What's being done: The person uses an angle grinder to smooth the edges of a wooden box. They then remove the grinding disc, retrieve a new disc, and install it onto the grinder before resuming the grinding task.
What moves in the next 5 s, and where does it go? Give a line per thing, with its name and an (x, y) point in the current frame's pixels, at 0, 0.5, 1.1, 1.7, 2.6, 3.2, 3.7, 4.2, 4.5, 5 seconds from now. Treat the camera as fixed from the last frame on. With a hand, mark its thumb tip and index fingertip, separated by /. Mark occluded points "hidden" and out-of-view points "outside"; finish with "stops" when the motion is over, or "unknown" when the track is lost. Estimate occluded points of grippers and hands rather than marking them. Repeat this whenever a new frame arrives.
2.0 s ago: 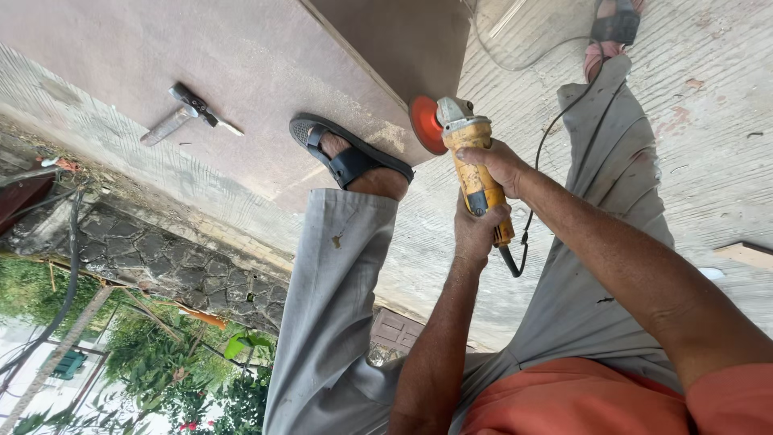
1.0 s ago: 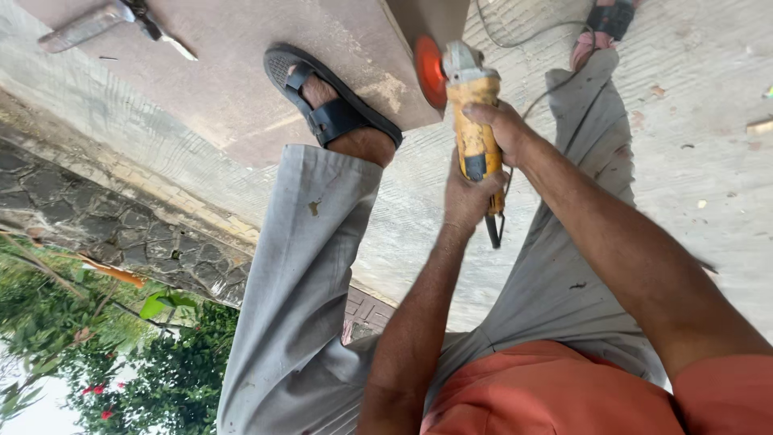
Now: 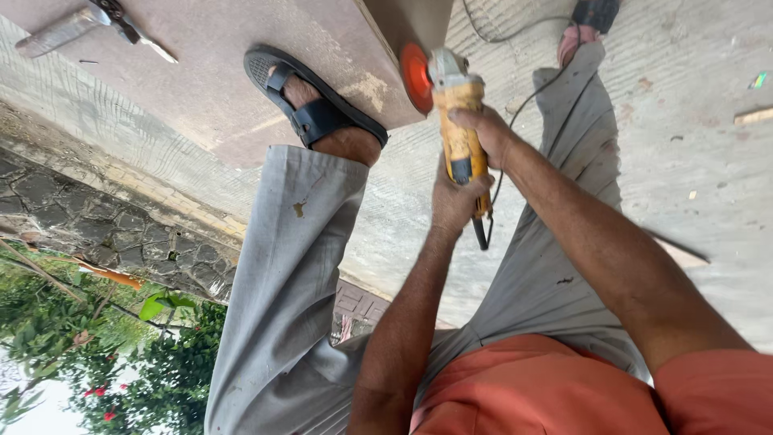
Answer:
yellow angle grinder: (460, 124) (442, 66) (462, 96) outside outside (508, 132) (683, 101) (659, 110) (691, 137) (724, 212)
left hand: (492, 178)/(463, 148) (477, 133)/(451, 109) (492, 157)/(465, 130) (463, 47)/(435, 21) outside (530, 192)/(503, 163) (428, 66)/(433, 36) (497, 344)/(489, 338) (398, 344)/(401, 334) (631, 306)/(614, 256)
right hand: (443, 110)/(434, 110) (424, 51)/(417, 59) (443, 71)/(431, 79) outside outside (503, 89)/(481, 97) (711, 47)/(648, 42) (685, 66)/(636, 59) (729, 95)/(654, 95) outside/(677, 134)

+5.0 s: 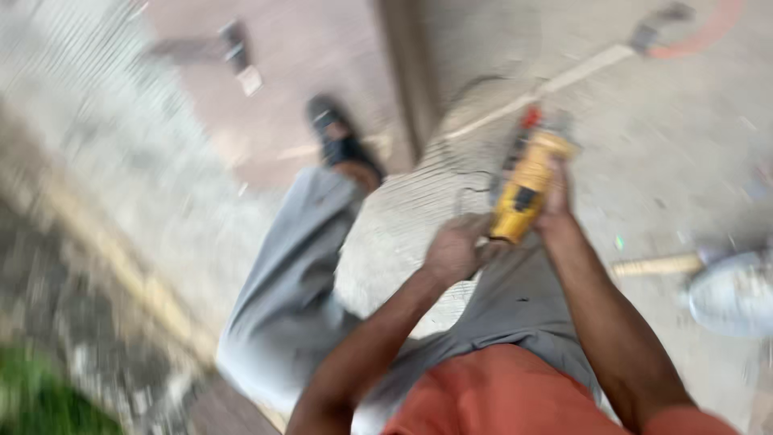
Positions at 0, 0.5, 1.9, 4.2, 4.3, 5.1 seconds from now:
yellow angle grinder: (536, 172) (538, 220) (304, 112) hidden hidden hidden
left hand: (502, 249)/(493, 214) (527, 338)/(496, 268) (328, 159)/(309, 151) (237, 341)/(241, 335) (221, 331)/(225, 326) (118, 338)/(127, 335)
right hand: (549, 135)/(513, 130) (578, 195)/(511, 181) (493, 239)/(506, 223) unknown

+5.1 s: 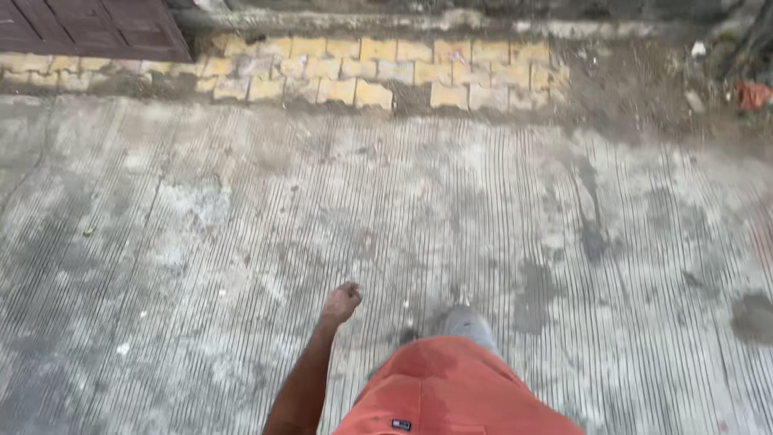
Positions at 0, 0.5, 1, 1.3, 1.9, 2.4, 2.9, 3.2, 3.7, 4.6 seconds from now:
sanding disc with blue and yellow label: hidden hidden outside outside outside outside outside outside (402, 44) (418, 205)
left hand: (362, 290)/(357, 282) (371, 251)/(363, 247) (364, 85)/(362, 88) outside outside outside outside outside (411, 33)/(416, 37) (433, 206)/(436, 211)
right hand: (508, 361)/(514, 354) (516, 132)/(527, 126) (471, 80)/(477, 81) (485, 41)/(491, 49) outside outside outside outside (393, 51)/(394, 64) (406, 210)/(405, 221)

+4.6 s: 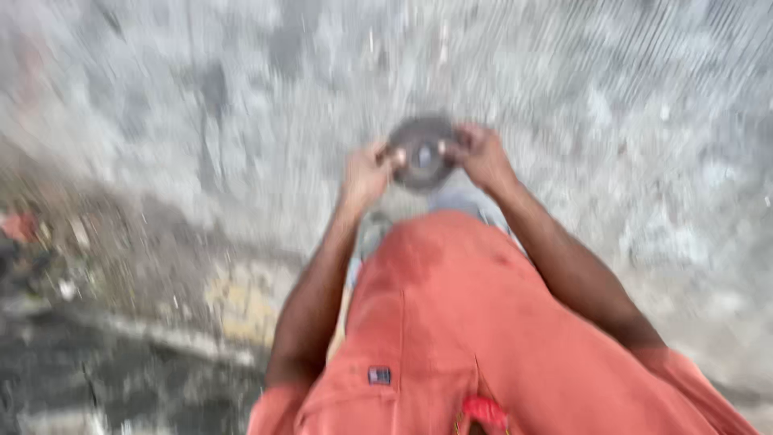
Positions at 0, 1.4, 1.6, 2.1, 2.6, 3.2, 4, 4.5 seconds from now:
sanding disc with blue and yellow label: (423, 153) outside outside outside outside outside stops
left hand: (401, 146)/(395, 144) outside outside outside outside outside outside outside
right hand: (440, 150)/(442, 138) outside outside outside outside outside outside outside

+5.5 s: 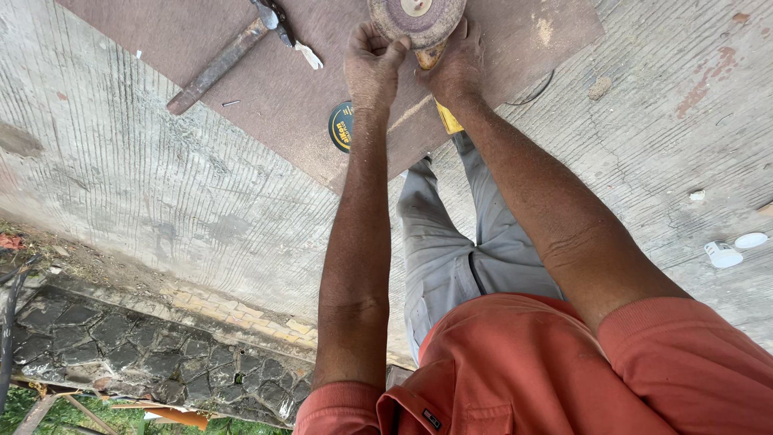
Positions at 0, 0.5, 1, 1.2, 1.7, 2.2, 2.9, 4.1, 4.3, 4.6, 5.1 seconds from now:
yellow angle grinder: (432, 58) (432, 59) (467, 164) (486, 227) (662, 181) outside outside outside outside outside outside
left hand: (407, 39)/(391, 34) (387, 62)/(381, 54) (482, 227)/(457, 193) (499, 281)/(486, 243) (609, 248)/(620, 220) (772, 190)/(739, 141) outside/(729, 130) (760, 124)/(698, 93) (764, 126)/(687, 85) (571, 78)/(552, 61) (513, 54)/(511, 54)
right hand: (410, 68)/outside (406, 60)/outside (443, 175)/(469, 139) (476, 223)/(479, 187) (670, 182)/(613, 169) outside outside/(757, 44) outside outside/(669, 0) outside outside

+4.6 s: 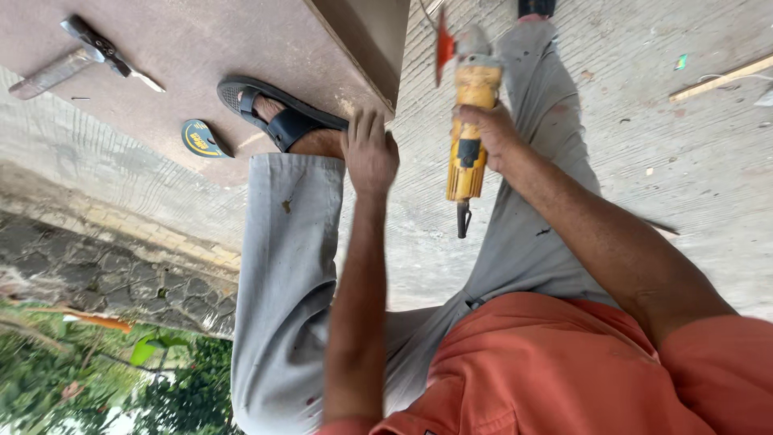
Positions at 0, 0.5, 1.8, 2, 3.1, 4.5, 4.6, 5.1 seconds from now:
yellow angle grinder: (473, 109) (519, 87) (477, 116) (464, 123) (411, 141) (412, 152) stops
left hand: (389, 134)/(379, 114) (357, 93)/(358, 92) (403, 166)/(395, 147) (444, 183)/(418, 160) (435, 199)/(431, 180) (437, 204)/(435, 185) stops
right hand: (448, 106)/(450, 102) (501, 77)/(491, 79) (457, 112)/(456, 109) (441, 123)/(442, 118) (388, 154)/(417, 136) (392, 160)/(421, 147) stops

